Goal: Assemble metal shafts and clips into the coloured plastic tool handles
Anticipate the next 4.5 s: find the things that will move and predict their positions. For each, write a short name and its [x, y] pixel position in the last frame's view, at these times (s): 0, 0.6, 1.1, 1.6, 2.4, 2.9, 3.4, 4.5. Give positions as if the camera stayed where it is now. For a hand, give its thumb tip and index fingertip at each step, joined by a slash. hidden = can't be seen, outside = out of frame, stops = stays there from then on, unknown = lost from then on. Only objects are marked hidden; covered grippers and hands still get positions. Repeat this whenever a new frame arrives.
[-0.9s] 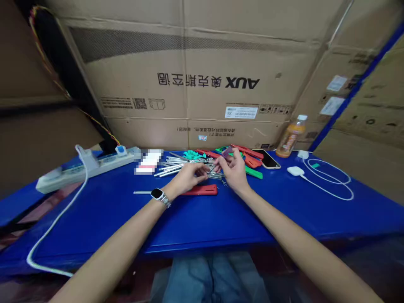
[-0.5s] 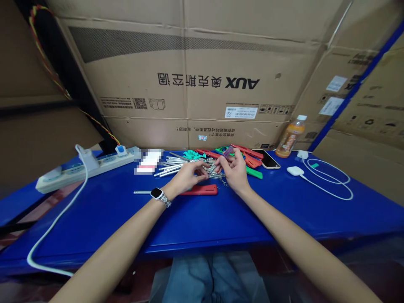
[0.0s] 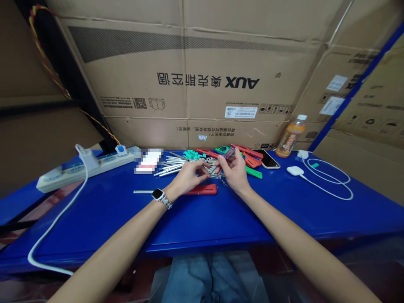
purple-handled screwdriver: [220, 160] [219, 161] [220, 162] [219, 165] [210, 169] [211, 168] [210, 168] [211, 163]
left hand: [210, 176]/[213, 170] [209, 176]/[212, 172] [212, 177]/[212, 174] [213, 195]/[212, 187] [209, 194]/[206, 189] [207, 192]/[205, 188] [208, 192]/[205, 188] [214, 156]/[211, 155]
right hand: [218, 156]/[225, 158] [217, 157]/[223, 159] [217, 159]/[221, 160] [214, 160]/[219, 162] [205, 167]/[210, 169] [205, 166]/[212, 169] [204, 167]/[211, 170] [203, 167]/[209, 166]

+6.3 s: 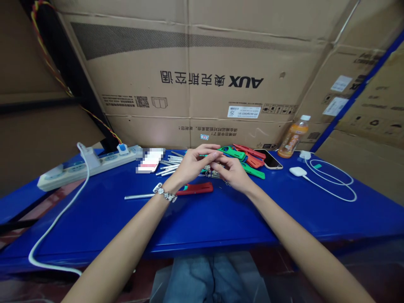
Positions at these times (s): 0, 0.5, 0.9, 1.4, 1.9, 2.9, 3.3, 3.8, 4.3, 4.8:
left hand: [219, 155]/[223, 155] [218, 154]/[220, 157] [221, 154]/[216, 157] [221, 154]/[216, 158] [222, 155]/[216, 157] [207, 154]/[209, 152] [210, 191]/[208, 188] stops
right hand: [210, 163]/[209, 168] [213, 163]/[210, 166] [209, 163]/[209, 161] [207, 163]/[214, 164] [208, 163]/[213, 164] [208, 163]/[217, 163] [210, 159]/[205, 152] [211, 155]/[212, 157] [213, 159]/[211, 159] [209, 159]/[221, 159]

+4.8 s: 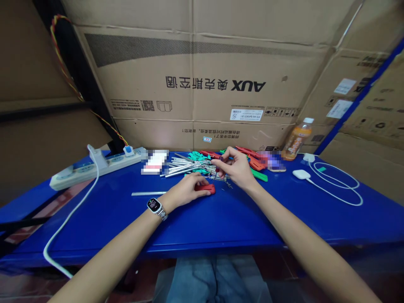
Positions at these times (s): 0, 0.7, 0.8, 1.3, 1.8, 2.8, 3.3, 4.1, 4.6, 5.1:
purple-handled screwdriver: [220, 170] [225, 185] [221, 194] [195, 204] stops
assembled red handle with metal shaft: [187, 191] [188, 191] [185, 190] [179, 174] [197, 152] [197, 148] [200, 152] stops
left hand: [213, 193]/[209, 189] [195, 196]/[195, 187] [193, 194]/[194, 187] [184, 178]/[187, 170] [194, 154]/[200, 151] [195, 153]/[197, 154] [196, 154]/[197, 156] [195, 154]/[196, 158] [196, 151]/[197, 155] [198, 152]/[200, 149]
right hand: [212, 161]/[223, 161] [213, 167]/[217, 170] [209, 178]/[213, 180] [205, 181]/[204, 169] [216, 157]/[214, 152] [213, 151]/[212, 151] [213, 155]/[212, 154] [211, 158]/[211, 153] [211, 158]/[209, 152] [208, 154]/[207, 148]

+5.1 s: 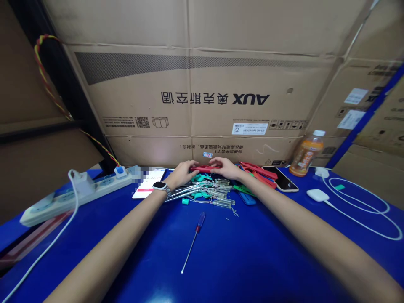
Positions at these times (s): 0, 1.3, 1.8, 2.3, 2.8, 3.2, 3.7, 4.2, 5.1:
purple-handled screwdriver: [194, 238] [194, 238] [194, 238] [194, 238] [194, 238] [194, 238] [194, 238] [194, 238] [217, 230]
red handle half shell: [206, 170] [199, 212] [196, 213] [197, 219] [195, 221] [190, 219] [194, 214] [186, 213] [197, 218]
red handle half shell: [206, 167] [199, 206] [198, 208] [195, 204] [197, 202] [184, 190] [213, 181] [207, 187] [207, 187]
left hand: [199, 171]/[200, 166] [195, 220]/[197, 204] [193, 220]/[194, 210] [191, 227]/[194, 210] [196, 212]/[200, 195] [180, 196]/[181, 185] [185, 216]/[186, 208] [180, 220]/[177, 213] [196, 230]/[190, 215]
right hand: [209, 171]/[208, 165] [207, 215]/[202, 204] [205, 216]/[200, 206] [209, 203]/[207, 203] [207, 194]/[211, 201] [199, 224]/[199, 210] [215, 184]/[217, 181] [220, 200]/[215, 198] [223, 236]/[220, 234]

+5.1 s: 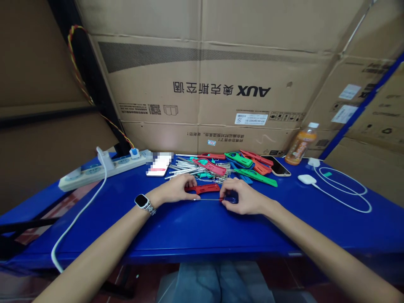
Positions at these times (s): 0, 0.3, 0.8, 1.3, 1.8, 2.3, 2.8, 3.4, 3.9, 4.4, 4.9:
red handle half shell: [211, 167] [211, 167] [211, 159] [215, 158] stops
metal shaft with wired insert: hidden hidden hidden hidden [197, 154] [191, 164] [189, 173] [179, 185] [177, 188] [176, 190] [176, 192]
left hand: [201, 199]/[196, 190] [199, 176]/[197, 176] [196, 170]/[195, 171] [191, 165]/[196, 165] [201, 154]/[204, 155] [199, 163]/[202, 163] [194, 172]/[197, 174] [206, 186]/[206, 187] [203, 190]/[203, 192] [204, 192]/[202, 198] [206, 193]/[207, 197]
right hand: [223, 203]/[221, 202] [223, 183]/[220, 180] [214, 165]/[214, 163] [213, 175]/[215, 173] [219, 165]/[220, 165] [215, 171]/[213, 166] [210, 180]/[217, 182] [208, 182]/[215, 185] [206, 181]/[206, 182] [212, 185]/[208, 184] [211, 185]/[208, 184]

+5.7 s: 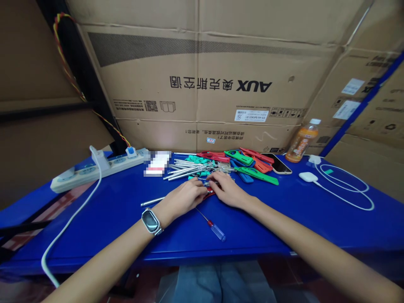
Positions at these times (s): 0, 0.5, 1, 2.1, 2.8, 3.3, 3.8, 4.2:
metal shaft with wired insert: [175, 193] [175, 193] [176, 194] [178, 189] [185, 187] [183, 192] stops
left hand: [206, 194]/[204, 200] [206, 195]/[209, 196] [207, 196]/[207, 199] [205, 196]/[208, 195] [213, 183]/[209, 184] [209, 195]/[208, 189] [210, 195]/[208, 189] [199, 192]/[199, 185]
right hand: [210, 183]/[206, 182] [208, 187]/[204, 183] [209, 187]/[204, 183] [214, 182]/[211, 181] [215, 186]/[213, 184] [214, 190]/[214, 189] [215, 190]/[212, 190] [217, 188]/[214, 189]

